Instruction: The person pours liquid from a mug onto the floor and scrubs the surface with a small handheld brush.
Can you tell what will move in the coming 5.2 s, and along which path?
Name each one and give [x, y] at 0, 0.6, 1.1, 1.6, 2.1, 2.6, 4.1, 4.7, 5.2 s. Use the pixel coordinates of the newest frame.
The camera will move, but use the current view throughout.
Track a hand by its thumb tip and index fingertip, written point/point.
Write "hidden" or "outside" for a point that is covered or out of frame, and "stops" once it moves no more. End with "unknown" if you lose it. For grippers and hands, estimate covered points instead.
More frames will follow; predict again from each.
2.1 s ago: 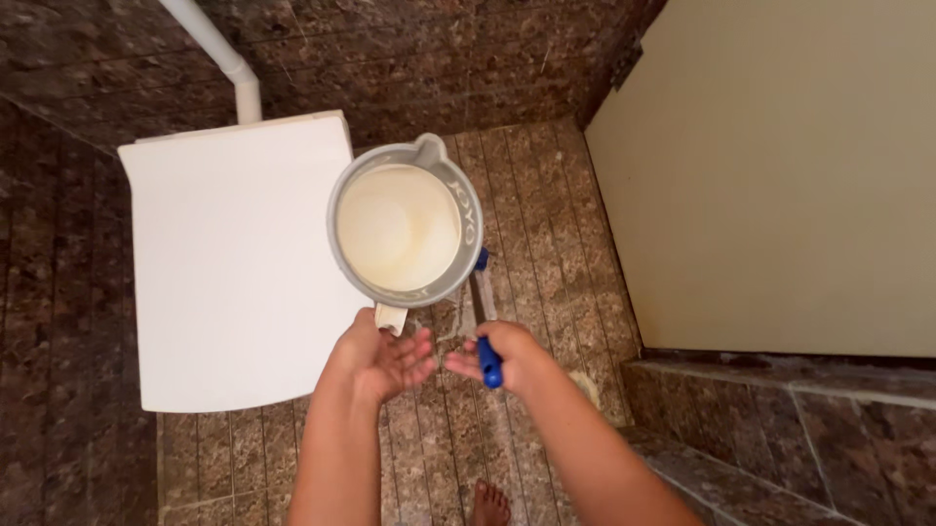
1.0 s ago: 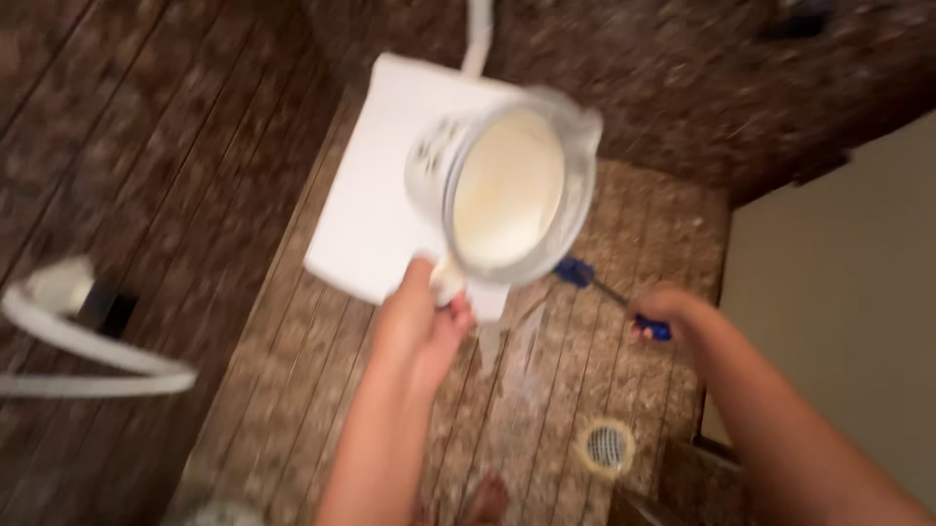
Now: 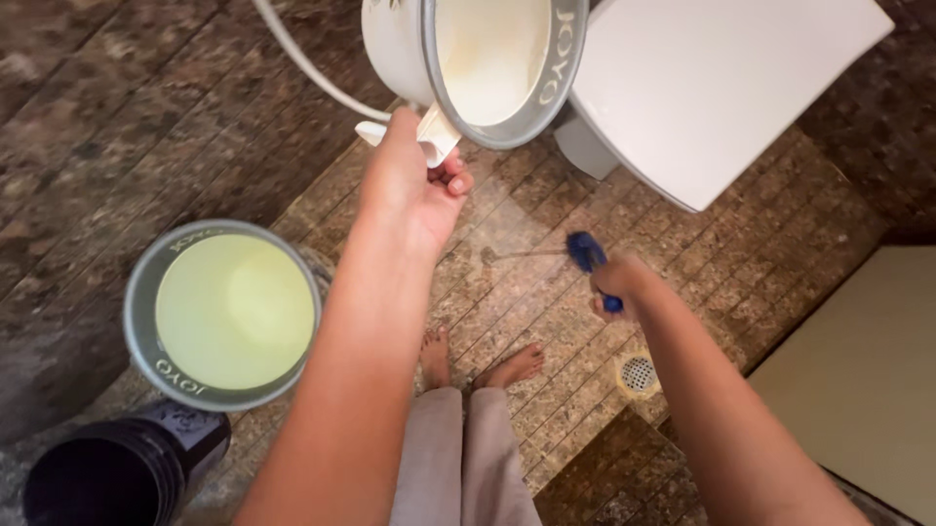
white mug with grey rim: [478, 56] [209, 158] [152, 262] [197, 308] [241, 313] [211, 302] [233, 303] stops
blue long-handled scrub brush: [598, 272] [422, 240] [389, 245] [386, 249] [394, 254] [389, 250] [401, 238] [415, 227] [427, 212]
left hand: [415, 113]/[435, 124] [252, 222]/[271, 228] [177, 318]/[199, 317] [205, 336]/[220, 325] [214, 331]/[237, 334] [201, 307]/[225, 304] [419, 196]/[423, 203] [458, 203]/[452, 246] [442, 245]/[439, 243]
right hand: [591, 286]/[594, 282] [431, 244]/[437, 240] [401, 248]/[407, 244] [400, 255]/[409, 256] [417, 259]/[425, 263] [411, 256]/[423, 264] [402, 222]/[410, 226] [445, 232]/[436, 243] [433, 266]/[423, 228]

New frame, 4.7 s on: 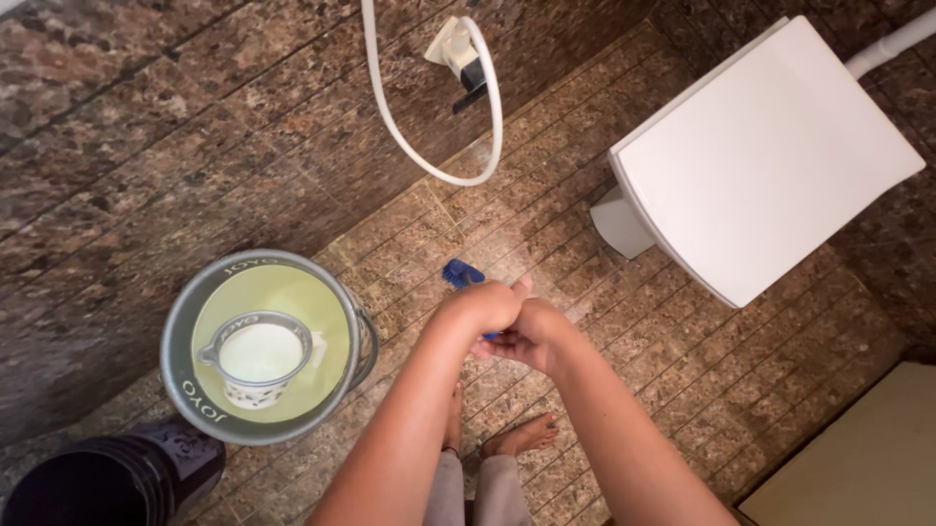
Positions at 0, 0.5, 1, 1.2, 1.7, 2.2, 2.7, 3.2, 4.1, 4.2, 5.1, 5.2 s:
blue long-handled scrub brush: [474, 295] [479, 280] [507, 268] [515, 265] [566, 303] [602, 315] [528, 254] [566, 253] [560, 237] [571, 247] [547, 255] [570, 269]
left hand: [525, 281]/[508, 319] [492, 314]/[485, 310] [469, 307]/[470, 296] [482, 296]/[487, 285] [521, 308]/[523, 305] [567, 320]/[570, 317] [487, 231]/[482, 235] [565, 170]/[562, 187] [544, 153]/[534, 169] [558, 170]/[551, 181] [518, 203]/[518, 206] [551, 225]/[549, 229]
right hand: [498, 303]/[488, 312] [476, 332]/[471, 294] [480, 302]/[485, 291] [484, 290]/[488, 289] [527, 314]/[528, 316] [566, 321]/[565, 319] [505, 260]/[507, 254] [540, 265]/[543, 266] [531, 238]/[534, 240] [543, 248]/[546, 251] [527, 263]/[525, 261] [550, 276]/[552, 277]

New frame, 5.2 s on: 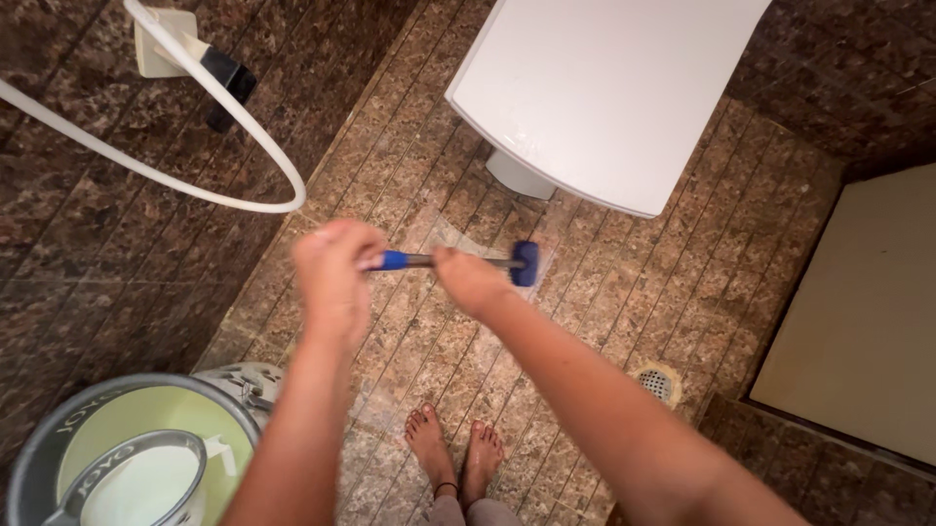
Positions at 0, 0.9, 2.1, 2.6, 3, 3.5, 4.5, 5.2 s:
blue long-handled scrub brush: [445, 262] [392, 276] [419, 290] [502, 307] [380, 294] [528, 309] [534, 306] [480, 306]
left hand: [373, 235]/[369, 242] [283, 264]/[280, 267] [339, 323]/[337, 322] [444, 310]/[449, 314] [259, 294]/[257, 307] [474, 298]/[472, 319] [485, 324]/[484, 339] [399, 333]/[400, 329]
right hand: [438, 271]/[445, 269] [396, 287]/[387, 274] [432, 313]/[421, 302] [501, 302]/[502, 311] [378, 309]/[372, 297] [526, 303]/[528, 301] [530, 320]/[526, 310] [486, 327]/[472, 315]

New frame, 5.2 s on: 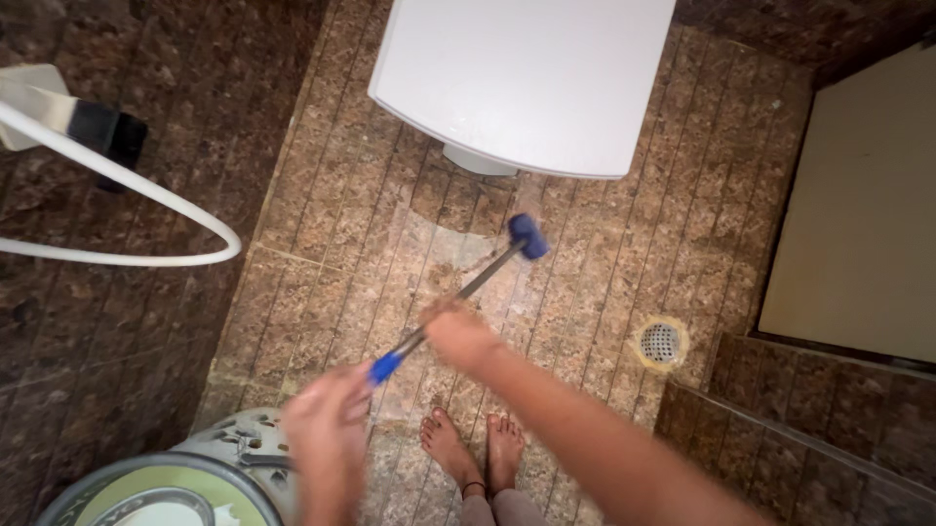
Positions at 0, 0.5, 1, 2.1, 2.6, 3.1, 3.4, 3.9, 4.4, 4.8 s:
blue long-handled scrub brush: [443, 316] [523, 321] [587, 264] [557, 247] [506, 284] [530, 302] [519, 287] [471, 287] [473, 288] [454, 299]
left hand: [357, 372]/[356, 368] [485, 403]/[478, 403] [574, 325]/[559, 343] [516, 273]/[506, 273] [445, 324]/[438, 308] [482, 330]/[479, 313] [467, 309]/[468, 283] [444, 284]/[437, 270] [446, 283]/[440, 277] [408, 310]/[405, 301]
right hand: [458, 333]/[442, 324] [542, 347]/[506, 327] [569, 279]/[563, 260] [554, 266]/[548, 246] [484, 295]/[489, 288] [514, 310]/[518, 304] [504, 296]/[508, 290] [472, 299]/[472, 289] [474, 297]/[478, 287] [452, 305]/[450, 291]

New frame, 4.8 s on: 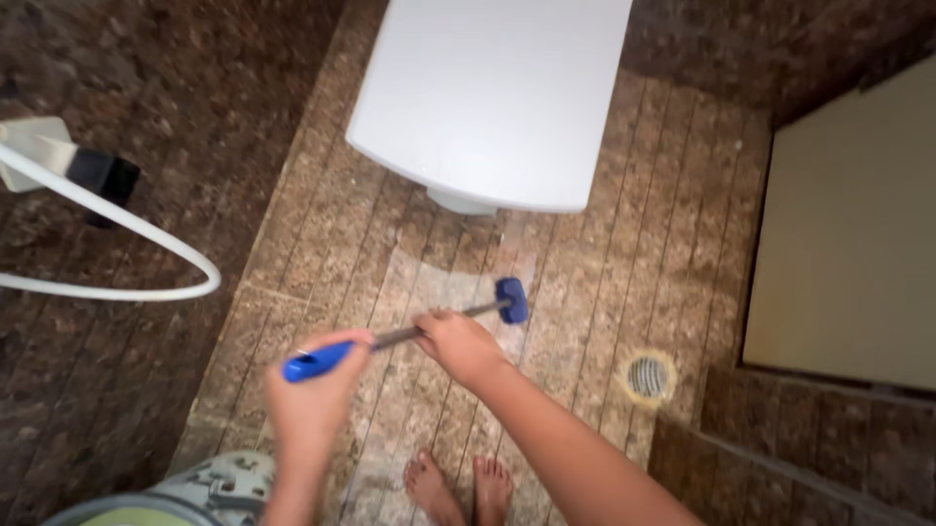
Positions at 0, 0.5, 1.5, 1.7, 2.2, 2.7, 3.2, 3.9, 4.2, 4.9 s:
blue long-handled scrub brush: [414, 332] [438, 313] [475, 305] [477, 307] [351, 342] [349, 307] [430, 310] [357, 280] [418, 332] [442, 301]
left hand: [364, 341]/[362, 333] [403, 307]/[403, 307] [468, 297]/[463, 295] [470, 298]/[465, 297] [308, 410]/[303, 378] [348, 337]/[356, 358] [481, 329]/[474, 350] [404, 287]/[406, 284] [469, 336]/[469, 338] [490, 303]/[485, 303]
right hand: [415, 339]/[414, 326] [445, 320]/[444, 305] [463, 310]/[465, 301] [456, 309]/[443, 298] [347, 361]/[342, 360] [360, 313]/[339, 290] [485, 314]/[470, 335] [424, 283]/[441, 295] [506, 335]/[507, 330] [520, 295]/[526, 295]

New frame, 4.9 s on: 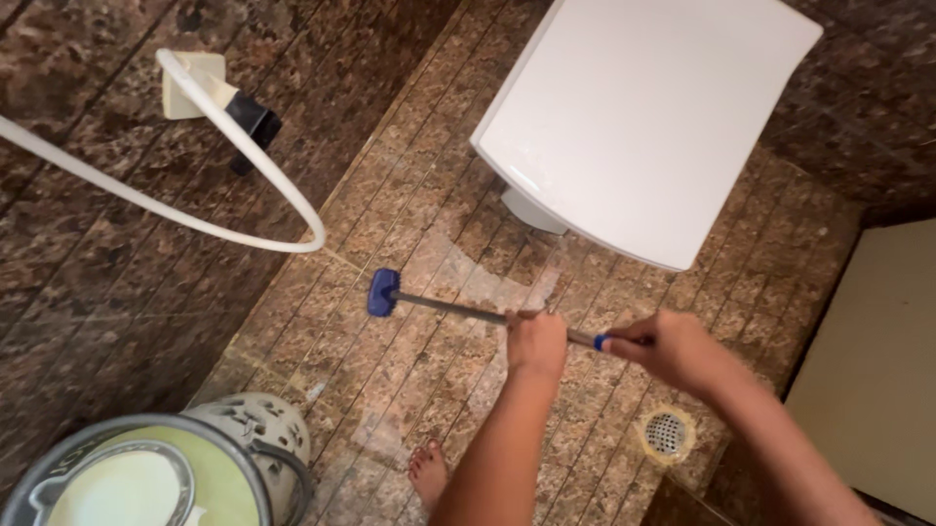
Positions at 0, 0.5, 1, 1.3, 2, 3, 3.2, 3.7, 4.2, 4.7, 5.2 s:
blue long-handled scrub brush: [506, 320] [408, 314] [468, 307] [413, 300] [408, 260] [421, 336] [462, 329] [480, 350] [502, 340] [655, 354] [720, 384]
left hand: [545, 333]/[539, 331] [450, 331]/[451, 330] [499, 337]/[500, 331] [420, 336]/[420, 308] [417, 316]/[413, 317] [369, 401]/[359, 405] [411, 370]/[402, 378] [399, 365]/[386, 370] [432, 356]/[425, 357] [626, 336]/[618, 334] [713, 409]/[709, 403]
right hand: [601, 348]/[601, 348] [490, 337]/[501, 347] [548, 366]/[550, 394] [440, 375]/[438, 387] [449, 329]/[444, 323] [510, 389]/[500, 377] [557, 381]/[547, 369] [631, 415]/[614, 402] [803, 348]/[786, 323] [784, 369]/[834, 309] [672, 397]/[669, 373]

